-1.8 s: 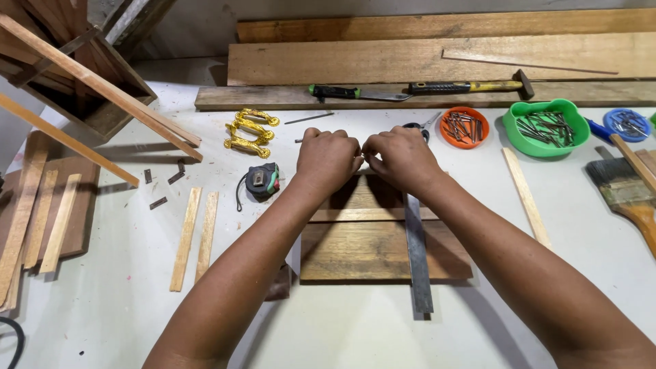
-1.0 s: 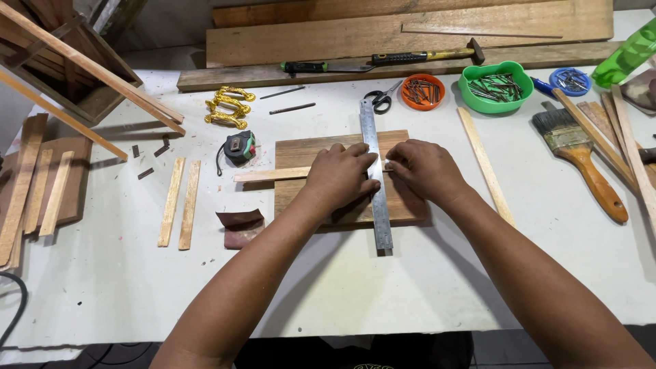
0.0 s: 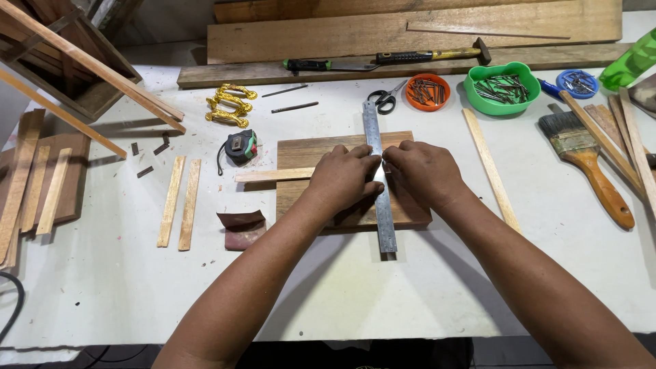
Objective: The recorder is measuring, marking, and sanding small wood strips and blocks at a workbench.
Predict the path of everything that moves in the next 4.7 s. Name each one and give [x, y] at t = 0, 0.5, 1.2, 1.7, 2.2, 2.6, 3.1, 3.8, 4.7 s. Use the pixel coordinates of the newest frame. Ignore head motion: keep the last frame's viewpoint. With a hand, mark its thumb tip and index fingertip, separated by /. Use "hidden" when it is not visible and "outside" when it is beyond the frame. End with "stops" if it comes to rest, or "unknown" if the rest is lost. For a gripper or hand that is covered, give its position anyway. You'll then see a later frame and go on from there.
steel ruler: [379, 175] [379, 175] [377, 178] [376, 178] [376, 178] [354, 172] [329, 181] [322, 183] [316, 186]
small white chalk piece: hidden hidden hidden hidden [382, 156] [368, 144] [346, 151] [342, 156] hidden
left hand: [379, 190]/[375, 163] [379, 190]/[375, 158] [380, 189]/[372, 161] [380, 190]/[371, 162] [379, 174]/[369, 158] [365, 146]/[369, 141] [337, 158]/[333, 147] [339, 189]/[333, 157] [338, 190]/[332, 157]
right hand: [390, 166]/[392, 161] [395, 171]/[397, 163] [389, 170]/[394, 167] [391, 174]/[393, 168] [385, 156]/[389, 151] [371, 146]/[371, 144] [348, 152]/[349, 151] [343, 158]/[347, 155] [346, 167]/[352, 160]

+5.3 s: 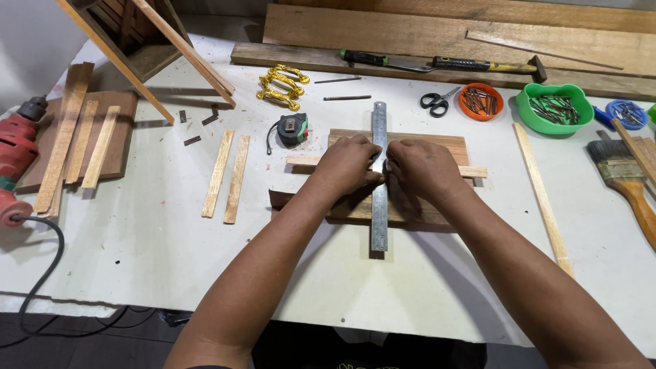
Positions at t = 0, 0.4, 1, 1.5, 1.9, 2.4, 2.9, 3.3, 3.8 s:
steel ruler: [379, 174] [378, 174] [379, 174] [411, 188] [411, 188] [451, 184] [387, 175] [376, 187] [372, 190]
small white chalk piece: hidden hidden [390, 147] [402, 150] [411, 152] [423, 154] [382, 148] [386, 155] [383, 165]
long thin wood strip: [386, 166] [385, 165] [388, 165] [392, 164] [417, 171] [427, 173] stops
left hand: [380, 181]/[377, 150] [379, 181]/[376, 150] [379, 156]/[375, 137] [359, 166]/[362, 161] [385, 169]/[386, 164] [413, 167]/[395, 164] [368, 150]/[358, 150] [364, 173]/[364, 154] [370, 187]/[367, 169]
right hand: [391, 160]/[397, 160] [393, 170]/[393, 164] [391, 150]/[394, 148] [397, 172]/[401, 166] [420, 178]/[425, 171] [424, 158]/[428, 155] [386, 146]/[385, 145] [386, 158]/[392, 154] [383, 168]/[389, 162]

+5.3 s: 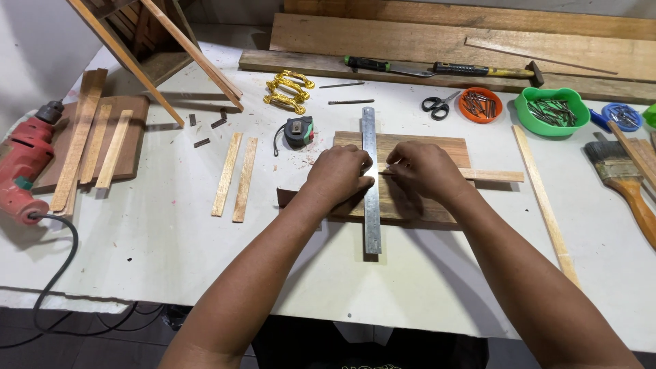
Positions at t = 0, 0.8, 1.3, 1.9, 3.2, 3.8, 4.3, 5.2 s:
steel ruler: [370, 178] [375, 182] [373, 177] [372, 182] [382, 130] [377, 128] stops
long thin wood strip: [424, 172] [427, 177] [429, 172] [429, 172] [429, 172] [433, 168] [522, 182] [579, 214]
left hand: [371, 182]/[364, 169] [376, 165]/[370, 149] [390, 163]/[380, 147] [376, 190]/[354, 164] [364, 134]/[365, 126] [388, 165]/[385, 161] [452, 163]/[454, 154] [537, 178]/[543, 172]
right hand: [391, 168]/[392, 162] [382, 158]/[387, 153] [395, 159]/[402, 155] [378, 156]/[373, 148] [402, 133]/[400, 128] [444, 170]/[444, 164] [518, 191]/[523, 183] [563, 225]/[571, 209]

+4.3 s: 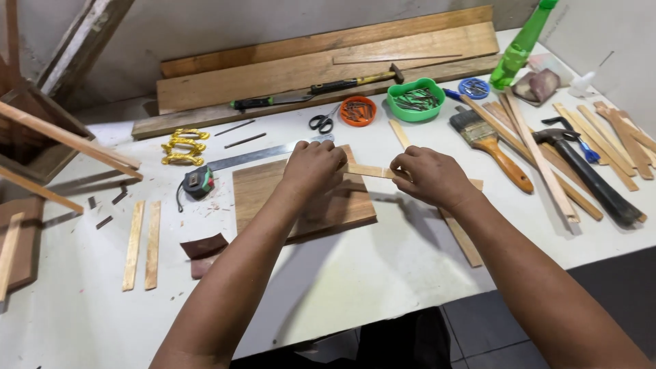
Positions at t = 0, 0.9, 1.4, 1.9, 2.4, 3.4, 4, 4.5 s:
long thin wood strip: [387, 173] [449, 189] stops
short thin wood strip: [133, 245] [133, 245] [133, 245] [133, 245] [133, 245] [102, 255] [168, 207] [274, 177]
left hand: [338, 171]/[339, 163] [422, 163]/[426, 156] [407, 168]/[412, 151] [261, 191]/[258, 172] [133, 251]/[120, 232] [104, 263]/[89, 253] [162, 222]/[151, 207] [262, 188]/[258, 177]
right hand: [395, 181]/[399, 172] [447, 198]/[453, 182] [416, 181]/[422, 166] [270, 196]/[265, 178] [146, 248]/[134, 233] [99, 242]/[98, 239] [187, 203]/[178, 196] [291, 180]/[284, 169]

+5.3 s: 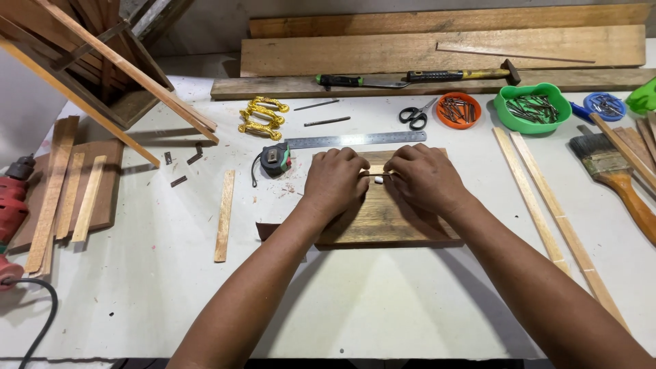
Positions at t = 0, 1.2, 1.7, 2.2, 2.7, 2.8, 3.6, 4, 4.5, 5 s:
folded reddish sandpaper: [269, 233] [269, 233] [269, 233] [269, 233] [285, 232] [292, 227] [381, 173] [374, 180] [374, 172] [381, 167]
left hand: [364, 176]/[362, 168] [444, 149]/[439, 144] [433, 153]/[426, 143] [298, 216]/[294, 204] [270, 229]/[267, 220] [288, 219]/[276, 212] [379, 166]/[379, 158] [353, 184]/[350, 177] [354, 195]/[348, 172] [354, 191]/[355, 169]
right hand: [391, 181]/[391, 170] [454, 153]/[459, 143] [438, 155]/[437, 142] [311, 216]/[306, 203] [294, 225]/[294, 213] [306, 219]/[300, 205] [398, 190]/[386, 163] [386, 182]/[384, 172] [383, 185]/[383, 172] [391, 179]/[391, 169]

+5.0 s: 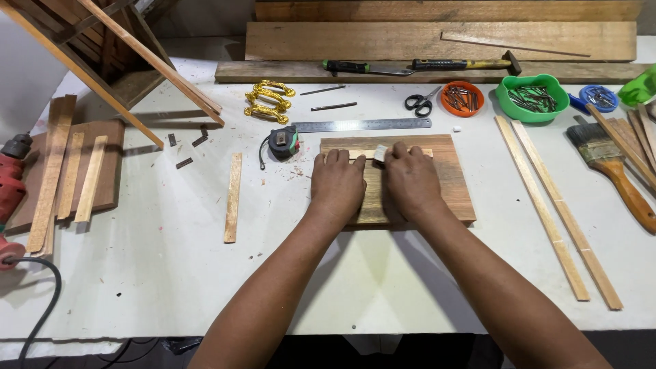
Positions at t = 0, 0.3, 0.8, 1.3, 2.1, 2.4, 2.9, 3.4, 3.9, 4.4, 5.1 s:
folded reddish sandpaper: [382, 156] [388, 156] [397, 155] [368, 159] [396, 157] [407, 156] [389, 158] [371, 160] [350, 153] [358, 151] [336, 155]
left hand: [356, 179]/[357, 156] [352, 172]/[350, 144] [346, 178]/[353, 155] [344, 171]/[347, 149] [348, 173]/[354, 145] [344, 176]/[347, 149] [354, 174]/[353, 147] [379, 182]/[352, 155] [401, 187]/[372, 150] [411, 188]/[378, 147] [390, 184]/[354, 149]
right hand: [392, 167]/[393, 157] [370, 176]/[368, 164] [408, 169]/[406, 160] [378, 171]/[376, 157] [369, 170]/[364, 159] [418, 170]/[414, 152] [366, 172]/[362, 154] [403, 170]/[394, 154] [401, 169]/[396, 152] [414, 165]/[411, 128] [413, 161]/[405, 132]

